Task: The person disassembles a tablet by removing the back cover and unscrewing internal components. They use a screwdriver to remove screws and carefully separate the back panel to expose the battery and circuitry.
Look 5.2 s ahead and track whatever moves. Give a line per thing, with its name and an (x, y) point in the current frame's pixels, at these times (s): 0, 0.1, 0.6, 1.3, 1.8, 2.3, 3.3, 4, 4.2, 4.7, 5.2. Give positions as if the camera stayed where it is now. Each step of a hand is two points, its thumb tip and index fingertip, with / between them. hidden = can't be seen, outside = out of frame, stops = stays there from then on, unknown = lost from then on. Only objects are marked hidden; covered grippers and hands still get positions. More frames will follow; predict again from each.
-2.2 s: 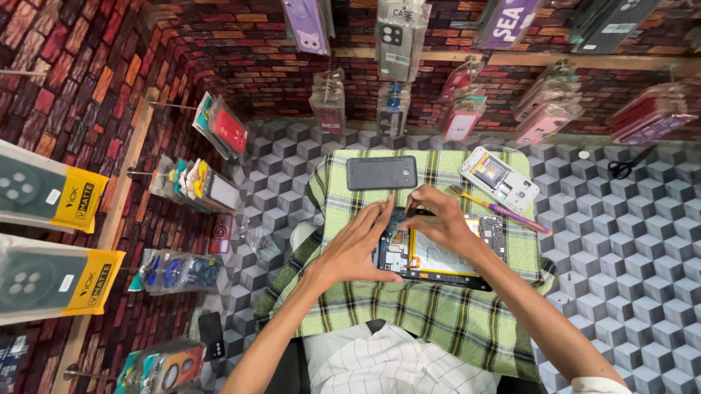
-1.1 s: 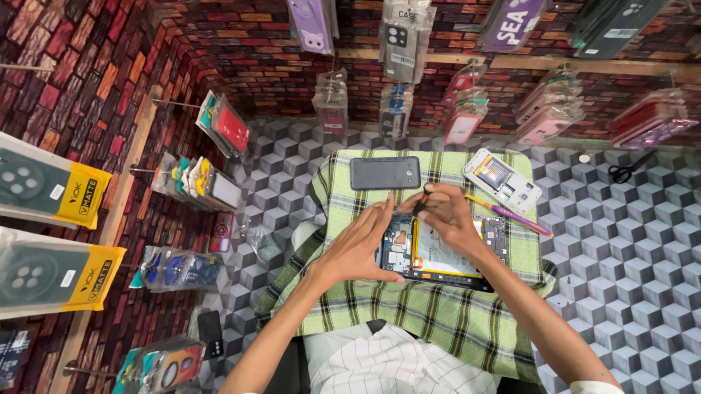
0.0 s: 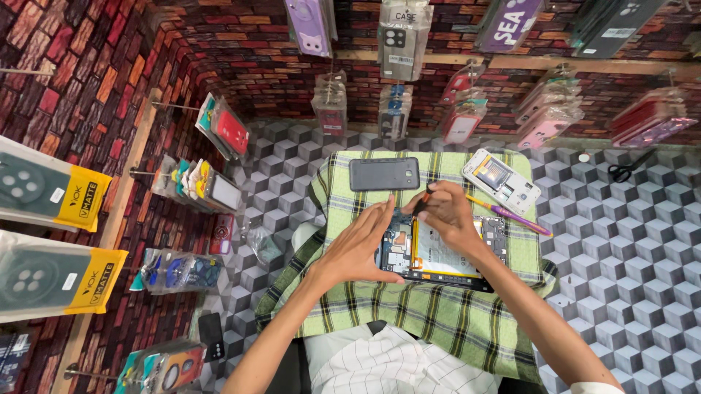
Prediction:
black and orange screwdriver: (422, 204) (419, 205) (421, 203) (438, 185) (441, 181) (442, 181) (439, 192) (434, 213) (432, 214) (428, 218) (420, 225)
left hand: (401, 284)/(389, 196) (401, 284)/(389, 195) (400, 285)/(388, 194) (402, 229)/(406, 222) (403, 216)/(407, 207) (377, 174)/(375, 174) (400, 279)/(398, 212) stops
right hand: (419, 217)/(428, 187) (416, 222)/(429, 191) (415, 215)/(429, 185) (430, 196)/(458, 164) (432, 191)/(462, 160) (432, 189)/(461, 157) (425, 214)/(452, 163) (428, 226)/(447, 192) (426, 227)/(444, 194) (423, 227)/(440, 197) (421, 235)/(424, 210)

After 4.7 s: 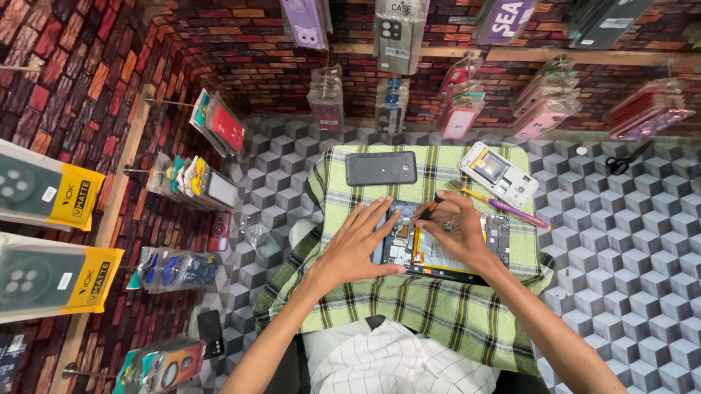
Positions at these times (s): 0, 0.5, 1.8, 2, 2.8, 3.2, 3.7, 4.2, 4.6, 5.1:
black and orange screwdriver: (426, 212) (418, 220) (416, 222) (415, 223) (416, 221) (418, 215) (417, 215) (422, 211) stops
right hand: (421, 221)/(438, 191) (419, 230)/(422, 205) (418, 230)/(418, 206) (410, 240)/(420, 211) (418, 232)/(413, 208) (410, 229)/(418, 196) (410, 234)/(418, 196) (414, 223)/(424, 190) stops

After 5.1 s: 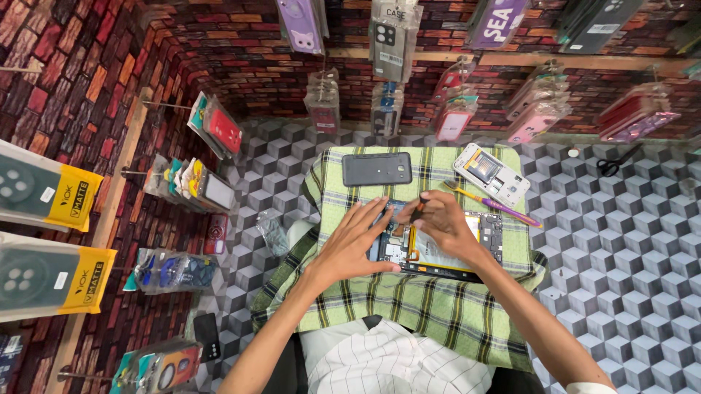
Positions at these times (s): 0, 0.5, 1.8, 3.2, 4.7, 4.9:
black and orange screwdriver: (417, 212) (416, 213) (421, 207) (431, 199) (440, 193) (440, 193)
left hand: (397, 273)/(392, 205) (397, 273)/(390, 205) (396, 272)/(388, 202) (395, 226)/(397, 226) (367, 170)/(364, 162) (370, 171)/(367, 164)
right hand: (415, 225)/(420, 195) (413, 227)/(420, 196) (419, 218)/(430, 189) (426, 211)/(446, 181) (437, 202)/(462, 170) (436, 202)/(460, 171)

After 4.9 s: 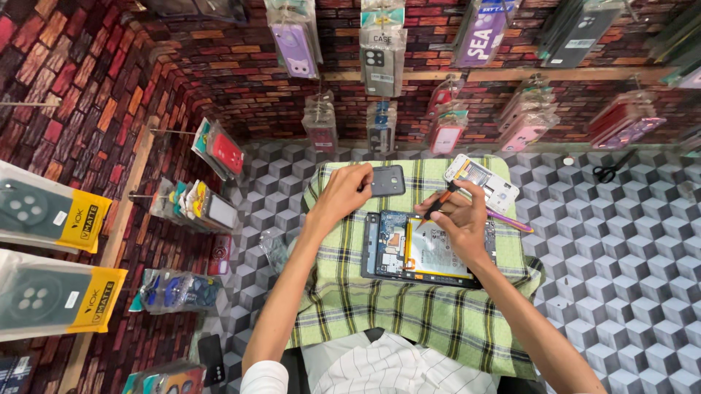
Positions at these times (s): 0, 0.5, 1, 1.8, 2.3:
black and orange screwdriver: (436, 205) (432, 206) (425, 212) (430, 245) (417, 256)
left hand: (367, 186)/(364, 179) (368, 188)/(371, 177) (397, 286)/(401, 228) (399, 293)/(397, 217) (399, 293)/(397, 218)
right hand: (433, 214)/(453, 181) (426, 217)/(445, 181) (420, 227)/(434, 192) (428, 257)/(443, 226) (417, 268)/(426, 240)

